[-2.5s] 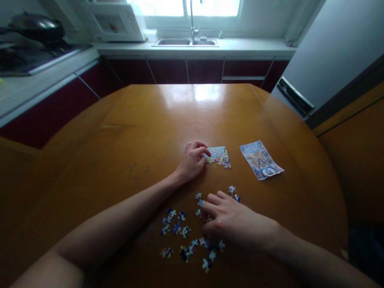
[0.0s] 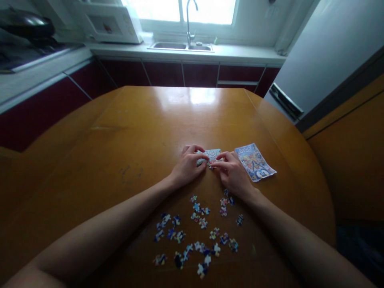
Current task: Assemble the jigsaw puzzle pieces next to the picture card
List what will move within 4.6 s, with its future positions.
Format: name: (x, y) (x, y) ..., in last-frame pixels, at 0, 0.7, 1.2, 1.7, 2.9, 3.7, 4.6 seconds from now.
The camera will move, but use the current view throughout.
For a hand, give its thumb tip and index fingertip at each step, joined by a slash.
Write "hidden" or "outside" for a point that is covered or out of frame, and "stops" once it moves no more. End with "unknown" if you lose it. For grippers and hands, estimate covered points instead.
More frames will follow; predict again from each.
left hand: (205, 162)/(209, 161) (199, 157)/(207, 159) stops
right hand: (219, 166)/(209, 167) (218, 167)/(210, 170) (218, 165)/(210, 168) (219, 165)/(210, 167) (219, 167)/(211, 170) (221, 167)/(210, 168) (226, 164)/(218, 163)

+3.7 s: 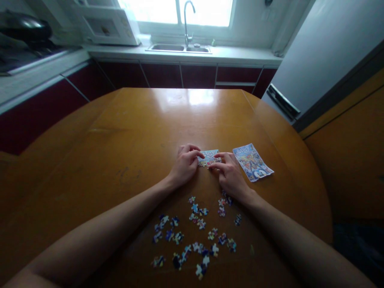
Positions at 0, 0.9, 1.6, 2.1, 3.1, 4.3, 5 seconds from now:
small multicolored jigsaw piece: (212, 234) (212, 234) (212, 234) (212, 234) (212, 234) (217, 168) (209, 167)
left hand: (196, 158)/(203, 160) (196, 158)/(204, 161) (197, 158)/(205, 161) (197, 158)/(205, 161) (195, 158)/(204, 160) (214, 171)/(214, 165) (207, 167)/(209, 168)
right hand: (219, 168)/(208, 169) (224, 165)/(216, 164) (225, 165)/(217, 165) (225, 166)/(217, 166) (215, 229)/(221, 233) (219, 165)/(221, 164) (228, 156)/(224, 157)

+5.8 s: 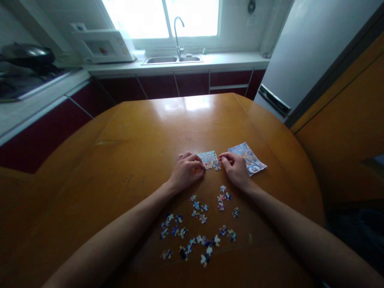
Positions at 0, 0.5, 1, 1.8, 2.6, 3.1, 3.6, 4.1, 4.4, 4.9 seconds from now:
blue and yellow jigsaw piece: (183, 233) (183, 233) (183, 233) (183, 233) (183, 233) (183, 233) (183, 233) (183, 233) (183, 233) (193, 199)
left hand: (203, 170)/(205, 171) (200, 166)/(202, 168) (192, 162)/(199, 163) (201, 165)/(203, 159) (200, 163)/(203, 156) (196, 160)/(201, 154) (192, 159)/(198, 154) stops
right hand: (222, 157)/(218, 159) (221, 161)/(214, 161) (209, 173)/(201, 169) (209, 172)/(202, 169) (211, 169)/(203, 168) (221, 166)/(208, 160) (223, 162)/(217, 163) (208, 177)/(202, 178) (182, 237)/(187, 231) (182, 236)/(187, 237)

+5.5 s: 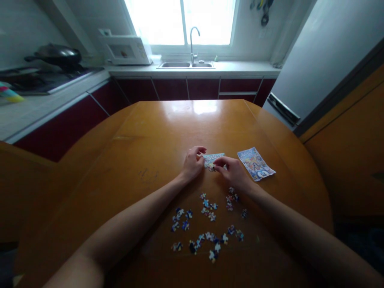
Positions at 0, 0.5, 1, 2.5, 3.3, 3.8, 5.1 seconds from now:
left hand: (200, 158)/(205, 152) (199, 158)/(205, 152) (199, 158)/(205, 152) (200, 157)/(205, 152) (204, 159)/(207, 153) (210, 168)/(210, 153) (201, 154)/(203, 150)
right hand: (216, 167)/(213, 165) (209, 165)/(205, 168) (210, 170)/(204, 173) (228, 168)/(218, 170) (226, 176)/(221, 180) (231, 171)/(226, 175) (236, 166)/(230, 169)

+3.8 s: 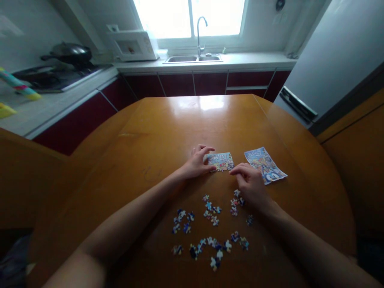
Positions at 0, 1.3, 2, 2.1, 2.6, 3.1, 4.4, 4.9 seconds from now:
light blue patterned jigsaw piece: (208, 214) (208, 214) (208, 214) (208, 214) (208, 214) (208, 214) (207, 218) (215, 181)
left hand: (215, 168)/(215, 152) (205, 153)/(208, 149) (205, 154)/(208, 149) (205, 154)/(208, 149) (205, 155)/(208, 150) (205, 155)/(208, 150) (205, 155)/(208, 150) (211, 156)/(211, 151)
right hand: (237, 173)/(231, 177) (243, 167)/(236, 171) (241, 171)/(234, 174) (241, 170)/(234, 174) (238, 173)/(232, 177) (236, 176)/(229, 180) (209, 218)/(212, 219) (220, 182)/(216, 184)

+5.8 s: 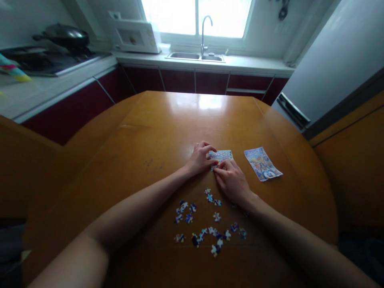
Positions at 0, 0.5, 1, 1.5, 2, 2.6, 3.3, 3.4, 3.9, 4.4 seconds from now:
left hand: (216, 161)/(216, 154) (217, 161)/(216, 153) (216, 161)/(216, 154) (216, 160)/(216, 153) (209, 149)/(211, 147) (211, 151)/(212, 149) (208, 149)/(210, 148) stops
right hand: (217, 174)/(213, 174) (221, 172)/(215, 171) (218, 173)/(214, 173) (218, 173)/(213, 174) (251, 152)/(242, 150) (230, 170)/(224, 170) (242, 164)/(235, 164) stops

